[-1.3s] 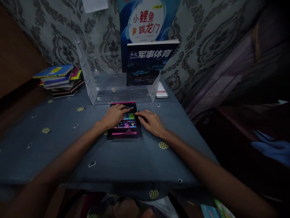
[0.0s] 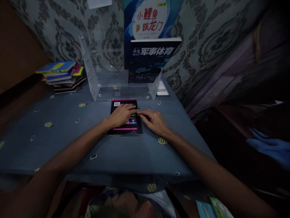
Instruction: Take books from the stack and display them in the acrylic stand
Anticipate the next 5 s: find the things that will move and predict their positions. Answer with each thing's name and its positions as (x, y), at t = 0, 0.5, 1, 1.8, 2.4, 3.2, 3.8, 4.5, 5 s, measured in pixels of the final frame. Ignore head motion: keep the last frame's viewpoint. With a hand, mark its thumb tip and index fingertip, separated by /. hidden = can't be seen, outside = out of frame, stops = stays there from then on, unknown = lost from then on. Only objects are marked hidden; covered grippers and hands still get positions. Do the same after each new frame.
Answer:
left hand: (131, 114)/(139, 112) (136, 131)/(140, 126) (138, 136)/(139, 127) (136, 130)/(140, 126) (117, 109)/(121, 105) (112, 107)/(119, 104) (115, 108)/(120, 104) (130, 108)/(137, 107) (136, 123)/(143, 123)
right hand: (140, 115)/(134, 114) (143, 124)/(136, 123) (143, 127)/(138, 125) (142, 132)/(135, 132) (122, 135)/(116, 134) (119, 114)/(114, 113) (135, 104)/(130, 102) (138, 101)/(131, 99) (137, 104)/(130, 100)

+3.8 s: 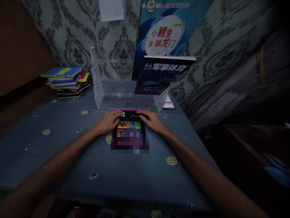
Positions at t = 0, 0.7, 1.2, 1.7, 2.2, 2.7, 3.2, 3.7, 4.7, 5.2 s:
left hand: (119, 118)/(124, 114) (135, 120)/(143, 119) (141, 138)/(149, 137) (145, 152)/(149, 142) (146, 153)/(146, 146) (147, 153)/(148, 145) (143, 152)/(142, 137) (141, 155)/(143, 136) (124, 125)/(122, 117) (123, 122)/(122, 114)
right hand: (140, 116)/(135, 113) (143, 113)/(136, 110) (142, 115)/(135, 111) (141, 123)/(136, 118) (149, 140)/(140, 132) (147, 140)/(140, 131) (139, 150)/(138, 131) (140, 154)/(138, 132) (134, 126)/(133, 119) (132, 122)/(131, 114)

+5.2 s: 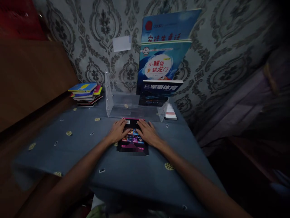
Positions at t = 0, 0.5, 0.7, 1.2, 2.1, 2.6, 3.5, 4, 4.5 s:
right hand: (136, 130)/(136, 123) (118, 149)/(116, 141) (122, 146)/(119, 139) (138, 130)/(138, 123) (139, 130)/(138, 124) (140, 141)/(136, 133) (140, 156)/(137, 145) stops

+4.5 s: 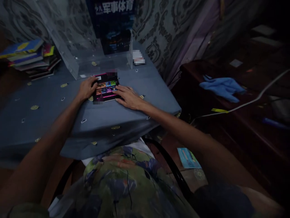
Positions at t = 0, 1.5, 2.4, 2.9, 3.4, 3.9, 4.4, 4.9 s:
left hand: (96, 82)/(99, 78) (96, 83)/(99, 79) (97, 84)/(100, 79) (97, 84)/(100, 80) (98, 82)/(98, 77) (98, 82)/(98, 77) (101, 82)/(104, 79) (115, 85)/(118, 79)
right hand: (115, 99)/(112, 92) (116, 99)/(112, 92) (106, 83)/(105, 79) (112, 78)/(110, 75) (114, 80)/(111, 77) (116, 82)/(113, 80) (119, 81)/(114, 81) (121, 80)/(113, 73)

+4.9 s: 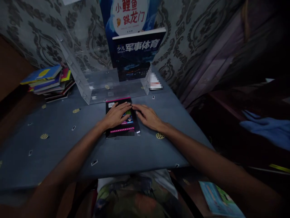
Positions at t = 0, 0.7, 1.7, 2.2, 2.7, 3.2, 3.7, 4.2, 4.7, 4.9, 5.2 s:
left hand: (129, 115)/(132, 108) (130, 121)/(136, 119) (134, 136)/(141, 135) (134, 136)/(140, 134) (133, 135)/(138, 134) (109, 108)/(112, 104) stops
right hand: (136, 112)/(128, 104) (137, 111)/(130, 106) (137, 112)/(129, 109) (136, 112)/(130, 110) (133, 117)/(126, 116) (119, 136)/(112, 133) (114, 154)/(104, 140) (126, 109)/(124, 102) (130, 106)/(125, 100) stops

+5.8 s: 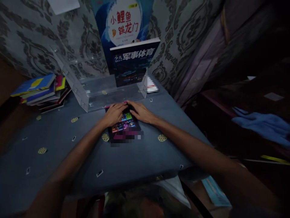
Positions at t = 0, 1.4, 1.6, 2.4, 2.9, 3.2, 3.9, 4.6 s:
pink and black book: (122, 120) (122, 120) (122, 122) (135, 150) (141, 135) (130, 113) (132, 126) (133, 127)
left hand: (121, 112)/(129, 106) (117, 132)/(121, 123) (115, 134)/(115, 122) (126, 177)/(130, 155) (116, 144)/(122, 134) (114, 123)/(118, 117) (118, 124)/(119, 117) (116, 120)/(118, 113)
right hand: (130, 111)/(124, 101) (127, 130)/(120, 123) (126, 139)/(121, 127) (154, 183)/(137, 157) (160, 147)/(149, 135) (152, 114)/(146, 117) (139, 114)/(136, 110) (121, 120)/(112, 113)

